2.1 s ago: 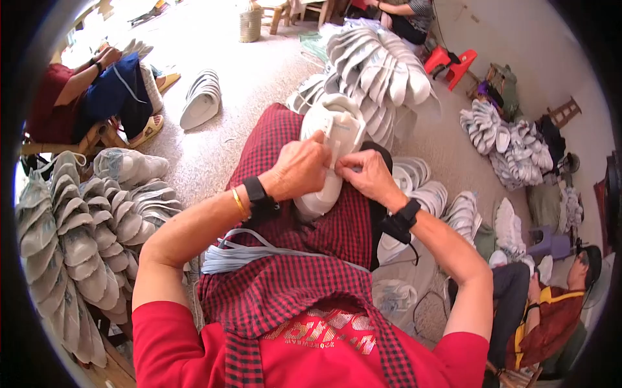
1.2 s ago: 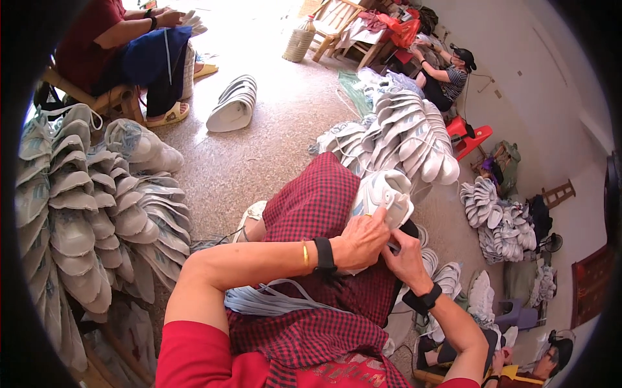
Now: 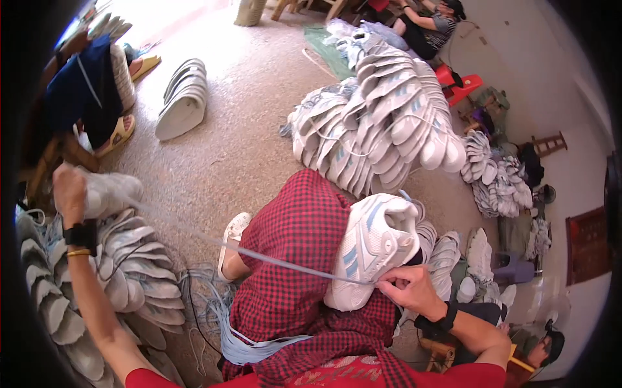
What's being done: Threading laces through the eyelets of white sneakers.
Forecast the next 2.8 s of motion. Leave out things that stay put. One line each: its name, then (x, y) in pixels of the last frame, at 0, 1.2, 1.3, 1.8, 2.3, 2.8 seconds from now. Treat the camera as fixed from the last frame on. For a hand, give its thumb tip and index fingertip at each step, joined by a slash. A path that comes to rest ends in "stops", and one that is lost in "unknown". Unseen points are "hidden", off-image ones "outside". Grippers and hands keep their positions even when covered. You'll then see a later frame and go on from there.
white sneaker with blue stripes: (372, 248) (379, 263) (379, 263) (363, 248) (373, 254) (373, 254)
light blue shoelace: (292, 266) (364, 267) (369, 272) (363, 249) (364, 253) (388, 269)
left hand: (89, 171)/(88, 167) (326, 267)/(325, 260) (333, 274)/(334, 259) (373, 226)/(373, 183) (319, 249)/(329, 235) (154, 179)/(170, 171)
right hand: (381, 287)/(384, 283) (451, 275)/(452, 266) (419, 278)/(422, 268) (388, 234)/(395, 230) (387, 265)/(394, 261) (464, 280)/(465, 273)

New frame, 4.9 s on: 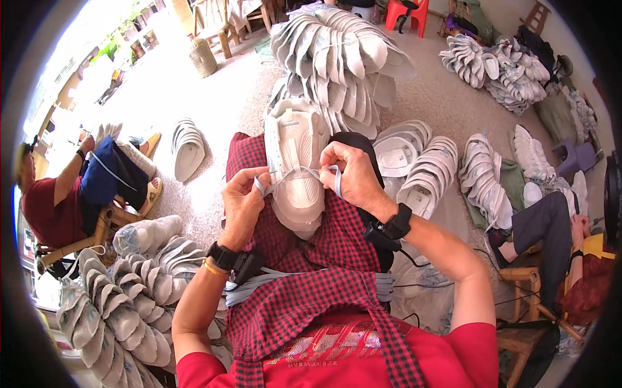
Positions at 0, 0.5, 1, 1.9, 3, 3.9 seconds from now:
light blue shoelace: (297, 171) (299, 170) (302, 170) (306, 165) (311, 167) (311, 167)
left hand: (269, 175)/(271, 173) (277, 176)/(278, 171) (277, 177)/(279, 171) (292, 169)/(299, 150) (277, 172)/(284, 167) (292, 179)/(288, 171)
right hand: (324, 171)/(326, 167) (319, 168)/(321, 162) (322, 170)/(322, 165) (332, 155)/(310, 144) (318, 168)/(312, 160) (409, 281)/(402, 270)

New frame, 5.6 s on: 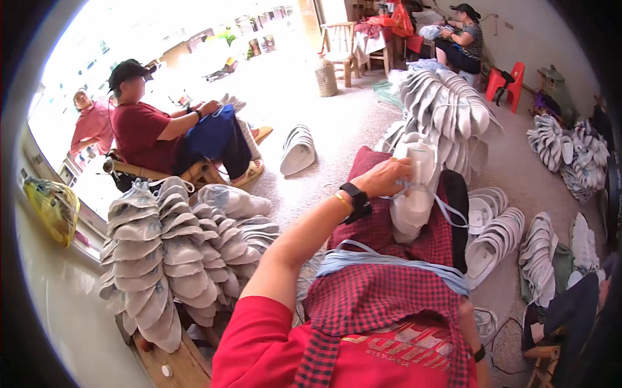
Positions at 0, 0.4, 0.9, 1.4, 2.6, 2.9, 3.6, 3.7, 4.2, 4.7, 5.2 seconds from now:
light blue shoelace: (420, 187) (419, 187) (417, 187) (407, 186) stops
folded pink banknote: hidden hidden hidden hidden hidden hidden (503, 281) (492, 267) (432, 199) (266, 108) (255, 106)
left hand: (408, 194)/(408, 181) (407, 191)/(406, 180) (401, 195)/(407, 182) (430, 262)/(459, 258) (445, 258)/(443, 252) (441, 268)/(445, 265) (447, 247)/(460, 242) (454, 243)/(462, 230) (421, 207)/(418, 214) (273, 109)/(274, 115) (243, 105)/(249, 121)
right hand: (448, 309)/(449, 306) (439, 302)/(440, 291) (462, 292)/(459, 280) (447, 300)/(443, 287) (415, 252)/(410, 245) (437, 271)/(435, 260) (511, 273)/(506, 269) (501, 261)/(497, 256) (452, 215)/(450, 198) (446, 269)/(444, 262) (440, 274)/(438, 269)

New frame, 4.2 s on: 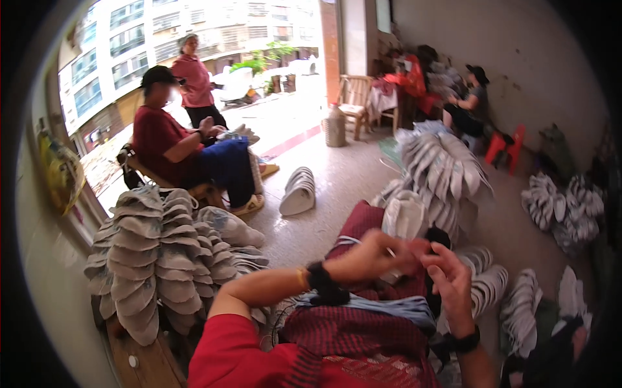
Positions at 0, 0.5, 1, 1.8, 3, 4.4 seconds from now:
folded pink banknote: (416, 249) (285, 148) (275, 143) (263, 132) (249, 143) (257, 133)
left hand: (406, 256)/(403, 262) (292, 151)/(291, 156) (266, 140)/(268, 156) (250, 128)/(248, 138) (239, 141)/(242, 148) (248, 134)/(246, 141)
right hand: (432, 264)/(433, 250) (423, 315)/(422, 309) (417, 319)/(416, 315) (420, 325)/(417, 320) stops

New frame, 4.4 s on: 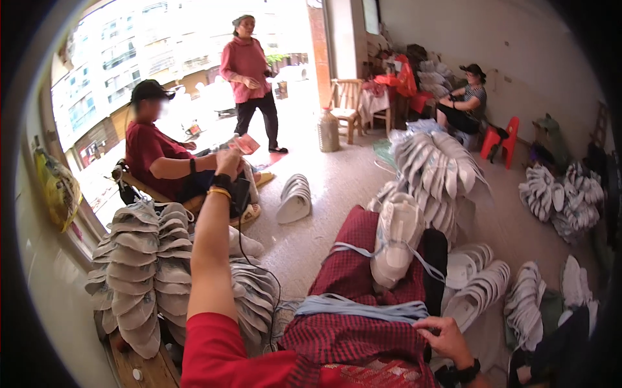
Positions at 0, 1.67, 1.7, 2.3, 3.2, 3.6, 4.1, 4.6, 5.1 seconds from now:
light blue shoelace: (394, 243) (394, 243) (394, 243) (394, 243) (394, 243) (394, 243) (401, 245) (404, 251) (400, 238)
folded pink banknote: (245, 145) (278, 113) (280, 113) (287, 106) (289, 104) (314, 110) (314, 110) hidden hidden
left hand: (236, 146)/(235, 153) (271, 114)/(268, 121) (272, 115)/(268, 121) (281, 108)/(279, 115) (281, 107)/(282, 114) (367, 207)/(368, 211) (397, 233)/(401, 232) (401, 239)/(400, 237) (400, 192)/(399, 189)
right hand: (417, 332)/(414, 326) (426, 328)/(422, 324) (425, 328)/(421, 324) (424, 328)/(421, 324) (420, 324)/(416, 320) (430, 254)/(428, 250) (412, 253)/(411, 240) (410, 249)/(413, 241) (403, 222)/(403, 218)

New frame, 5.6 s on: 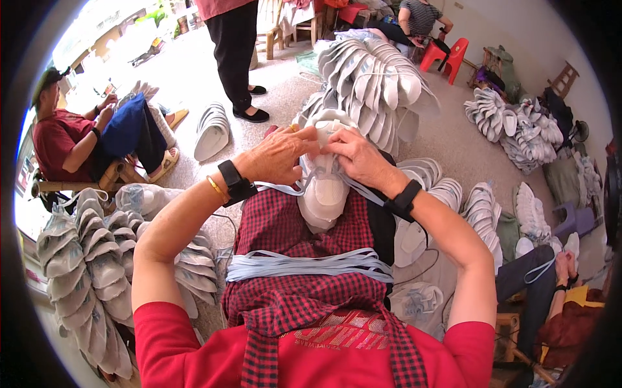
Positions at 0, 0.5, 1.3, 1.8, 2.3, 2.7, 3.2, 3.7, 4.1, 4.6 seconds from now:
left hand: (296, 167)/(310, 157) (308, 181)/(313, 170) (312, 189)/(323, 171) (314, 185)/(309, 186) (320, 178)/(311, 179) (313, 179)/(316, 167) (311, 181)/(324, 160) (312, 179)/(313, 171) stops
right hand: (342, 156)/(328, 153) (333, 164)/(318, 162) (337, 170)/(326, 166) (335, 172)/(327, 171) (336, 172)/(324, 170) (329, 174)/(318, 169) (332, 174)/(332, 166) (330, 173)/(328, 165) (330, 167)/(325, 160) (326, 172)/(322, 163)

